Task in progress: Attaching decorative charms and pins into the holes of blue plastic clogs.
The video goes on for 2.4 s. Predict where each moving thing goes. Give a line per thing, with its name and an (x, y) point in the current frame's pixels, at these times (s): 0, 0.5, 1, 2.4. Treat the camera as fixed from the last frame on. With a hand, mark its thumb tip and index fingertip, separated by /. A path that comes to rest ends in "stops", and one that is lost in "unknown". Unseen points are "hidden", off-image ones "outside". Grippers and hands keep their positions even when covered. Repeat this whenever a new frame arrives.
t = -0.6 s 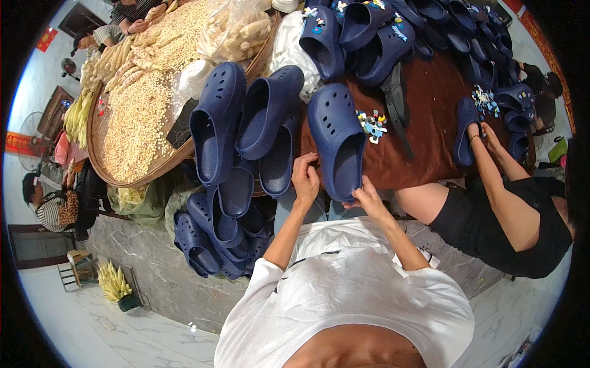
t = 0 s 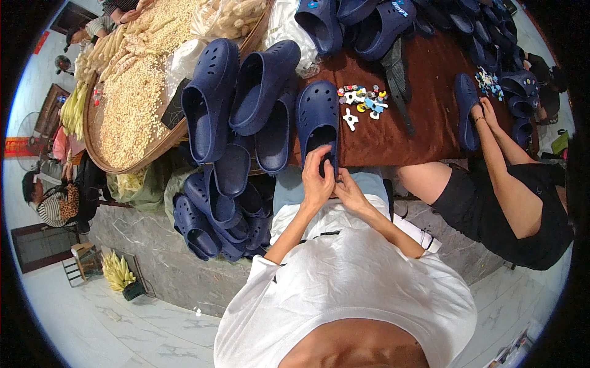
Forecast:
navy blue plastic clog: (318, 125) (318, 123) (316, 122) (314, 143)
white and blue shoe charm: (350, 119) (350, 119) (351, 120) (338, 137)
left hand: (324, 161)/(327, 148) (333, 138)/(329, 127) (328, 123)/(329, 125) (334, 149)/(329, 141)
right hand: (330, 181)/(333, 171) (348, 129)/(355, 117) (352, 123)/(354, 117) (340, 141)/(341, 129)

